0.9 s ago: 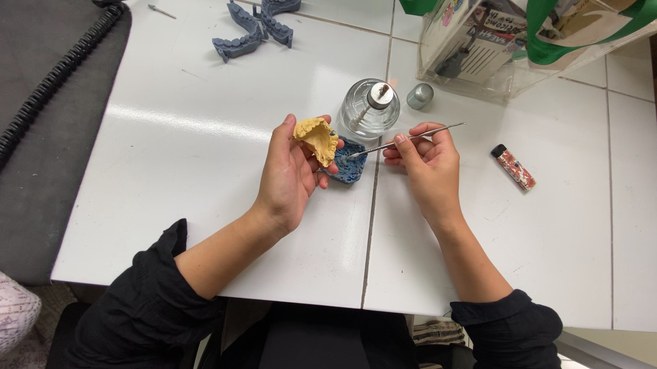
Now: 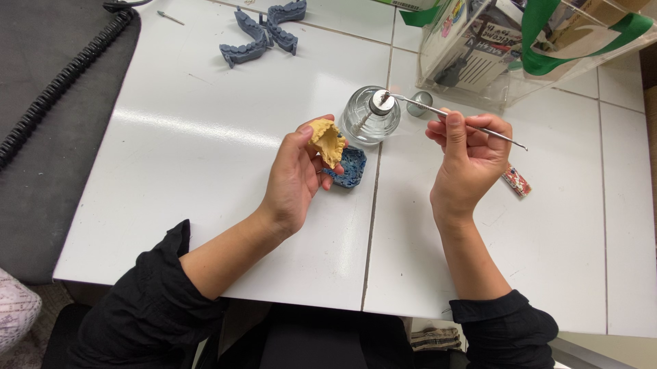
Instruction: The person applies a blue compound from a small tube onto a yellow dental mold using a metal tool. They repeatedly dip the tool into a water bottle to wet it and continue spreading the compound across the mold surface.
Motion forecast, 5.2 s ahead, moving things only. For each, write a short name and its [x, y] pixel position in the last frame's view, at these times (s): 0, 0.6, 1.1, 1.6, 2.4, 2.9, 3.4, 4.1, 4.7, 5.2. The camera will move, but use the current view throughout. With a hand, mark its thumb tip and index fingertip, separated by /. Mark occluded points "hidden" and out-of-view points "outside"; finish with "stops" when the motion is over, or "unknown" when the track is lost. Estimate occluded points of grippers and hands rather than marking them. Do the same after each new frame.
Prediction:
yellow dental mold: [326, 141] [337, 159] [338, 174] stops
metal dental wax tool: [458, 121] [470, 131] [452, 184] [443, 184] stops
left hand: [306, 130]/[336, 121] [317, 132]/[349, 144] [320, 145]/[352, 163] stops
right hand: [457, 115]/[470, 118] [467, 130]/[473, 113] [429, 183]/[445, 149] [419, 183]/[434, 151] [415, 184]/[428, 156] stops

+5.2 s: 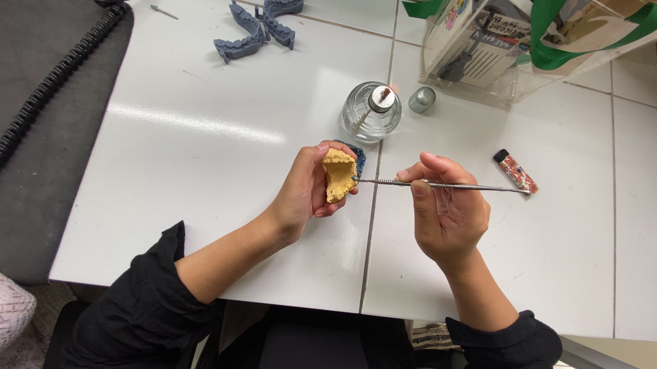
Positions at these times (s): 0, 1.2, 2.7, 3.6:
yellow dental mold: [339, 173] [337, 136] [315, 137] [312, 134]
metal dental wax tool: [440, 186] [449, 117] [406, 147] [399, 148]
left hand: [323, 146]/[354, 160] [354, 166]/[337, 110] [352, 162]/[324, 99] [343, 154]/[314, 97]
right hand: [417, 182]/[428, 155] [452, 116]/[450, 103] [399, 143]/[406, 140] [399, 145]/[404, 139]

